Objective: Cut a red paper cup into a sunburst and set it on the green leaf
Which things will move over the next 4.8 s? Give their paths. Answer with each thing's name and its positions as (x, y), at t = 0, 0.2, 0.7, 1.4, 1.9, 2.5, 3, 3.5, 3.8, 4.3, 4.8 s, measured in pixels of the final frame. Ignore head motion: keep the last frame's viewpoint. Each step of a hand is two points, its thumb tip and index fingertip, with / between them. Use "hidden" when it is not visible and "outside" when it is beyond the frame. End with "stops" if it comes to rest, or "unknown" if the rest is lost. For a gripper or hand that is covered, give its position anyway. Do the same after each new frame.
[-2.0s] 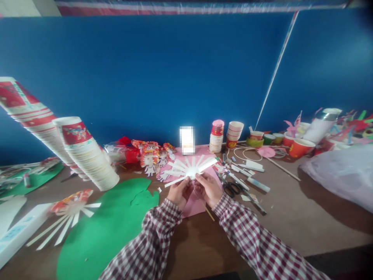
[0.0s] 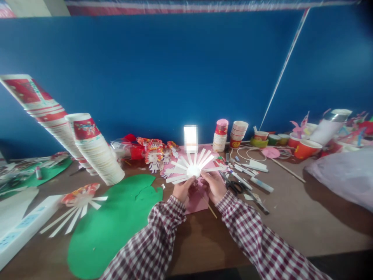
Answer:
white paper cup sunburst: (194, 171) (194, 171) (194, 169) (164, 162) (169, 162) (174, 163) (187, 167) (192, 170) (192, 173) (191, 176) (191, 176)
wooden stick: (212, 212) (212, 212) (212, 212) (212, 212) (197, 179) (200, 179) (198, 176) (199, 177) (199, 177) (208, 180) (228, 174)
left hand: (196, 176)/(196, 178) (196, 175)/(196, 178) (196, 176)/(196, 175) (169, 164)/(168, 166) unknown
right hand: (201, 171)/(202, 171) (201, 171)/(201, 173) (200, 173)/(199, 175) (199, 175)/(199, 175) (201, 183)/(199, 182) (201, 181)/(201, 180) (200, 179)/(199, 175) (200, 180)/(197, 177) (199, 181)/(199, 181) (216, 192)/(208, 191) (237, 187)/(230, 185)

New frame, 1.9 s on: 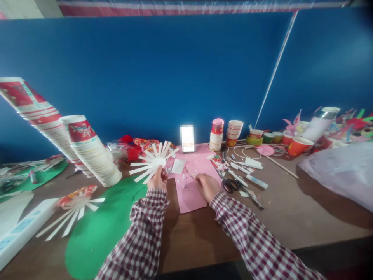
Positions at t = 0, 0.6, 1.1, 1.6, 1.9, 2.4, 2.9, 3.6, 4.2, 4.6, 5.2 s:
white paper cup sunburst: (166, 162) (171, 163) (184, 166) (188, 170) (189, 172) (188, 175) (188, 175) (188, 179) (191, 167) (150, 161) (122, 203)
wooden stick: (194, 178) (196, 177) (195, 175) (196, 177) (195, 177) (205, 180) (224, 174) (231, 187) stops
right hand: (198, 182)/(196, 181) (198, 180)/(198, 179) (197, 177)/(196, 174) (196, 179)/(194, 176) (196, 180)/(196, 180) (212, 190)/(205, 189) (232, 185)/(226, 183) (201, 178)/(196, 176) (208, 164)/(202, 165) (161, 166)/(159, 167) (181, 168)/(185, 161)

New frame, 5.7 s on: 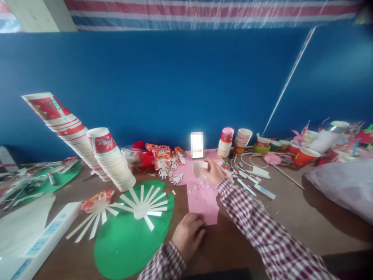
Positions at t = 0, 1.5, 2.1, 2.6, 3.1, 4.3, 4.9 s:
small white paper piece: (200, 169) (240, 172) (188, 218) (222, 186) hidden (242, 175) (208, 204)
pink paper sheet: (202, 190) (204, 176) (199, 171) (196, 171) (194, 171) (199, 180) (199, 184)
left hand: (202, 230)/(207, 225) (191, 197)/(190, 196) (182, 181)/(180, 176) (176, 181)/(174, 177) (171, 180)/(171, 175) (191, 211)/(194, 206) (197, 237)/(201, 237)
right hand: (204, 168)/(202, 162) (241, 174)/(238, 171) (187, 207)/(185, 210) (220, 176)/(221, 177) (219, 178)/(219, 179) (246, 174)/(242, 175) (206, 195)/(201, 194)

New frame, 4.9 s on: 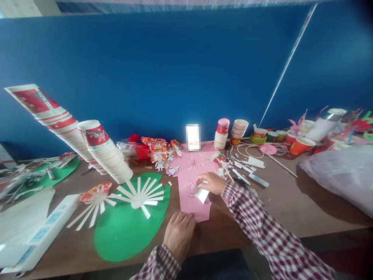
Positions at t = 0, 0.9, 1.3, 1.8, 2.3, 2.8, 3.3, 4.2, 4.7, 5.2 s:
small white paper piece: (202, 193) (194, 189) stops
left hand: (192, 223)/(195, 223) (194, 207)/(197, 199) (194, 203)/(194, 200) (197, 207)/(198, 195) (200, 203)/(199, 195) stops
right hand: (200, 185)/(196, 184) (198, 195)/(195, 193) (199, 194)/(194, 192) (203, 190)/(197, 180) (201, 192)/(195, 188) (185, 167)/(184, 168) (179, 165)/(179, 167) (175, 168)/(175, 168) stops

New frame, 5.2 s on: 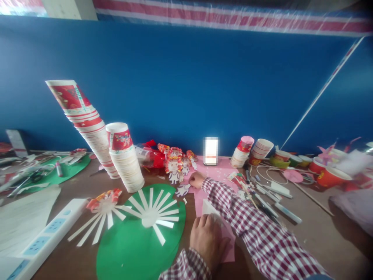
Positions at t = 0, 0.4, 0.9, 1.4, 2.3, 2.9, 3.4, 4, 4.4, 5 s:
paper cartoon figure cutout: (183, 190) (182, 191) (181, 194) (181, 194) (181, 191) (213, 200) (212, 211) stops
left hand: (226, 236)/(222, 223) (226, 236)/(221, 223) (224, 237)/(221, 224) (224, 237)/(220, 226) (225, 236)/(220, 227) (228, 242)/(221, 226) (226, 246)/(218, 231) (224, 251)/(218, 233) (222, 250)/(217, 231) (224, 251)/(218, 230)
right hand: (191, 183)/(190, 185) (189, 186)/(188, 185) (187, 191)/(187, 188) (188, 190)/(187, 188) (188, 187)/(190, 188) (219, 192)/(221, 192) (215, 200)/(214, 201) (214, 203)/(213, 204) (214, 202)/(212, 203) (213, 204)/(213, 201)

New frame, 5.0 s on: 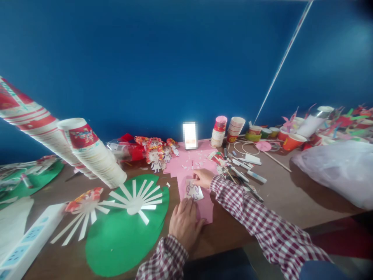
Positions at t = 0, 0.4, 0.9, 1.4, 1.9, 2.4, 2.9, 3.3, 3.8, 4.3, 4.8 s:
paper cartoon figure cutout: (192, 189) (192, 188) (192, 188) (193, 188) (194, 189) (193, 189) (193, 190) (193, 188) (192, 182) stops
left hand: (202, 218)/(198, 202) (201, 217)/(197, 202) (200, 216)/(195, 202) (193, 208)/(193, 198) (187, 183)/(183, 178) (187, 180)/(183, 173) (189, 180)/(183, 169) (192, 182)/(184, 166) (192, 177)/(182, 164) (192, 175)/(182, 164) (194, 175)/(186, 167)
right hand: (194, 183)/(194, 180) (194, 182)/(194, 180) (194, 183)/(193, 180) (194, 183)/(193, 179) (194, 183)/(193, 179) (195, 183)/(194, 178) (195, 182)/(194, 178) (196, 182)/(195, 178) (197, 171)/(198, 169) (195, 176)/(194, 169) (195, 175)/(196, 167)

